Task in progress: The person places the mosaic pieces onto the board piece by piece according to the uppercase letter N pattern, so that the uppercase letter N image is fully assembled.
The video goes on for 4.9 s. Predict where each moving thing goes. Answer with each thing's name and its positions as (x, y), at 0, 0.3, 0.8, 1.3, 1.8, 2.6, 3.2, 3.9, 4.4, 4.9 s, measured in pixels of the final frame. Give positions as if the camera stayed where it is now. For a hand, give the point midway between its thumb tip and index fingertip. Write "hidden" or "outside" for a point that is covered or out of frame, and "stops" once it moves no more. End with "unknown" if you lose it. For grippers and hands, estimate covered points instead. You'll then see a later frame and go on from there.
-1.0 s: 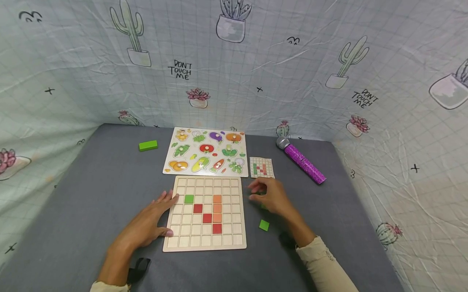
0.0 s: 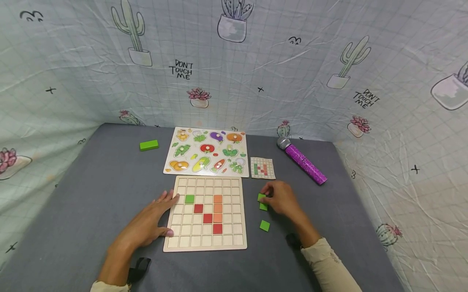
green square mosaic tile: (261, 198) (256, 198) (244, 196) (229, 199) (215, 201) (196, 207) (189, 208) stops
right hand: (259, 198) (253, 198) (242, 196) (229, 199) (215, 201) (196, 207) (190, 207) (189, 209) (204, 204) (230, 199)

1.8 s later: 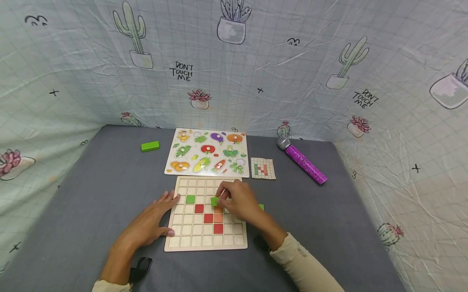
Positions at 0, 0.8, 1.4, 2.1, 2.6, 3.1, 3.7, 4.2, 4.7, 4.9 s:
green square mosaic tile: (215, 201) (197, 207) (190, 208) stops
right hand: (215, 200) (197, 207) (190, 207) (190, 209) (204, 204) (230, 199) (252, 202) (254, 208) stops

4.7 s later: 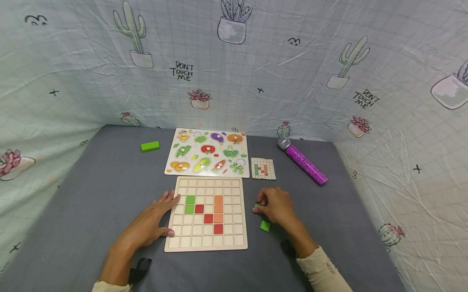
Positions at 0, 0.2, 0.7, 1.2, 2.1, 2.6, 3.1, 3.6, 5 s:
green square mosaic tile: (258, 208) (257, 208) (251, 210) (243, 207) (212, 214) (197, 218) (188, 218) stops
right hand: (254, 208) (255, 210) (249, 211) (242, 208) (213, 214) (198, 217) (190, 216) (191, 218) (226, 222)

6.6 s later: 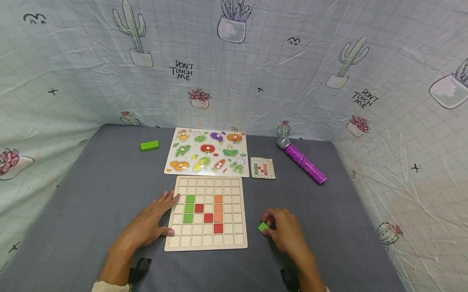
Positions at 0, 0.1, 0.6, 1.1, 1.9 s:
green square mosaic tile: (263, 227) (263, 228) (247, 228) (227, 227) (202, 229)
right hand: (262, 229) (261, 229) (247, 229) (227, 226) (204, 229)

